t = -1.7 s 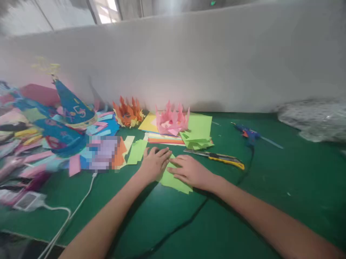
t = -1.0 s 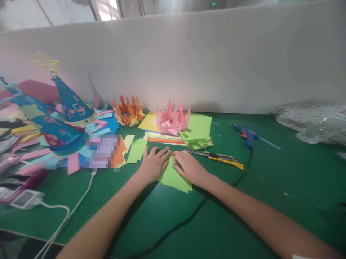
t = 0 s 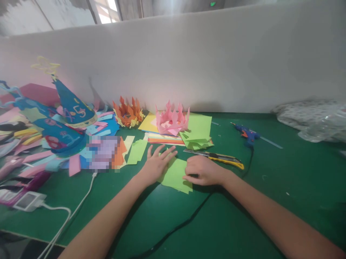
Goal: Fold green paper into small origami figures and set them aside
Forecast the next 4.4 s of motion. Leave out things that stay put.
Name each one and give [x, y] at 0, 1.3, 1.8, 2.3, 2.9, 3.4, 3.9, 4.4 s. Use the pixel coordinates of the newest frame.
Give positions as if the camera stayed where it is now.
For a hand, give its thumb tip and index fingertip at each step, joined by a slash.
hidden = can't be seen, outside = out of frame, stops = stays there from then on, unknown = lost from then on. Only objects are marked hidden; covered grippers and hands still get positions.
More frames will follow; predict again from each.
green paper folded into a triangle: [175, 173] [172, 169] [173, 152] [169, 172] [171, 165] [171, 164] stops
left hand: [167, 162]/[178, 153] [162, 154]/[165, 157] [160, 148]/[161, 149] [163, 157]/[168, 161] [170, 165]/[173, 167] [170, 170]/[170, 162] [167, 169]/[171, 172] [166, 168]/[172, 171]
right hand: [184, 177]/[192, 179] [185, 169]/[193, 175] [182, 159]/[187, 142] [185, 166]/[177, 171] [178, 169]/[178, 171] [176, 164]/[178, 165] [177, 164]/[176, 160] [177, 164]/[177, 165]

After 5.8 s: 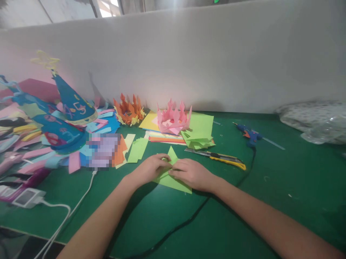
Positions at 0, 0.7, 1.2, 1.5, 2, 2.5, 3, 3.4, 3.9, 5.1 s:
left hand: [169, 167]/[175, 170] [167, 165]/[173, 169] [167, 165]/[174, 168] [165, 165]/[175, 167] [165, 171]/[175, 167] [166, 171]/[175, 169] [163, 169]/[170, 172] [162, 169]/[174, 168] [167, 173]/[176, 167] [167, 171]/[176, 164]
right hand: [175, 175]/[170, 175] [174, 175]/[168, 173] [174, 176]/[169, 172] [175, 176]/[169, 172] [182, 173]/[177, 171] [174, 179]/[170, 178] [163, 189]/[157, 184] [178, 173]/[176, 177] [206, 162]/[201, 162] [185, 177]/[176, 170]

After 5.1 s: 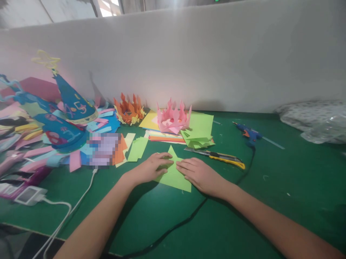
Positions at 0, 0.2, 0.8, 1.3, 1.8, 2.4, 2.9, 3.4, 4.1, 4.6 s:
left hand: [166, 170]/[175, 163] [166, 170]/[176, 164] [167, 170]/[175, 167] [168, 170]/[177, 166] [167, 171]/[177, 165] [167, 170]/[176, 165] [167, 171]/[176, 165] [167, 173]/[177, 163] [157, 178]/[176, 162] [163, 172]/[174, 165]
right hand: [184, 175]/[175, 169] [182, 177]/[176, 171] [181, 176]/[179, 172] [181, 175]/[174, 165] [182, 176]/[174, 168] [181, 176]/[176, 173] [181, 175]/[177, 171] [173, 182]/[169, 178] [189, 170]/[186, 173] [213, 157]/[209, 151]

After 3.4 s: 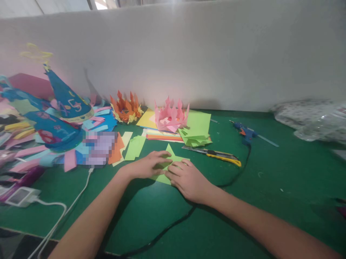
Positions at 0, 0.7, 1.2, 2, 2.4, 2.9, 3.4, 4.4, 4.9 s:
yellow and black utility knife: [215, 154] [215, 154] [211, 154] [202, 158] [202, 159] [203, 160] [201, 161] [199, 162] [197, 165]
left hand: [165, 172]/[175, 162] [155, 177]/[174, 160] [160, 170]/[172, 163] [161, 170]/[172, 168] [163, 161]/[173, 162] [161, 161]/[171, 162] [160, 162]/[169, 162] [158, 173]/[169, 162] [158, 173]/[172, 161]
right hand: [171, 180]/[167, 177] [187, 168]/[184, 171] [210, 155]/[207, 149] [199, 160]/[188, 159] [200, 160]/[185, 161] [203, 160]/[188, 162] [202, 162]/[186, 163] [196, 164]/[182, 163] [197, 166]/[182, 166]

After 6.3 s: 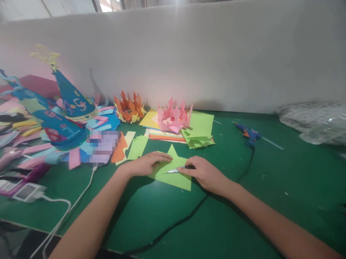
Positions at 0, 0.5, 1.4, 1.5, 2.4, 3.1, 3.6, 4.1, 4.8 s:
green paper folded into a triangle: [172, 161] [172, 161] [173, 159] [173, 159] [175, 152] [197, 137] stops
green rectangular paper sheet: [175, 178] [175, 178] [175, 178] [175, 178] [175, 178] [175, 178] [172, 169] [175, 177] [175, 177]
yellow and black utility knife: [195, 168] [193, 170] [205, 164] [207, 164] [209, 162] [209, 162] [206, 162] [218, 161] [218, 161]
narrow green paper strip: hidden hidden hidden hidden [164, 166] [143, 143] [138, 147] stops
left hand: [157, 164]/[174, 161] [156, 165]/[174, 161] [173, 171]/[173, 155] [173, 171]/[174, 154] [166, 163]/[168, 164] [142, 145]/[144, 143] [164, 163]/[163, 151] [167, 163]/[169, 151] [169, 159]/[165, 160]
right hand: [190, 170]/[177, 169] [189, 172]/[175, 171] [206, 165]/[195, 164] [201, 164]/[190, 161] [184, 153]/[175, 147] [209, 134]/[207, 126] [194, 163]/[194, 163] [182, 165]/[177, 155] [180, 166]/[174, 147]

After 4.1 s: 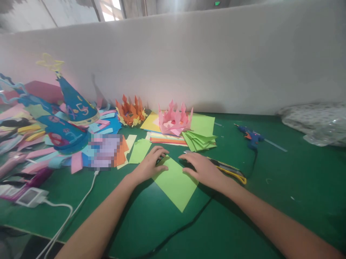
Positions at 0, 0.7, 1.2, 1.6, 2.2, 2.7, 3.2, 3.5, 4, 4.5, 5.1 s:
green rectangular paper sheet: [177, 181] [176, 181] [177, 175] [180, 184] [176, 187] [183, 172] [180, 175] [184, 177] [187, 182] stops
left hand: [169, 167]/[170, 155] [171, 162]/[166, 164] [169, 164]/[170, 151] [172, 173]/[171, 170] [177, 164]/[173, 165] [173, 156]/[168, 160] [170, 153]/[169, 158] [174, 158]/[171, 158] [176, 162]/[172, 159] [178, 162]/[171, 158] [175, 158]/[168, 158]
right hand: [184, 169]/[178, 159] [182, 169]/[176, 151] [189, 159]/[182, 150] [187, 156]/[188, 145] [188, 152]/[184, 149] [190, 155]/[188, 150] [180, 173]/[174, 171] [182, 161]/[176, 155] [179, 170]/[185, 174] [177, 171]/[192, 170] [175, 170]/[190, 168]

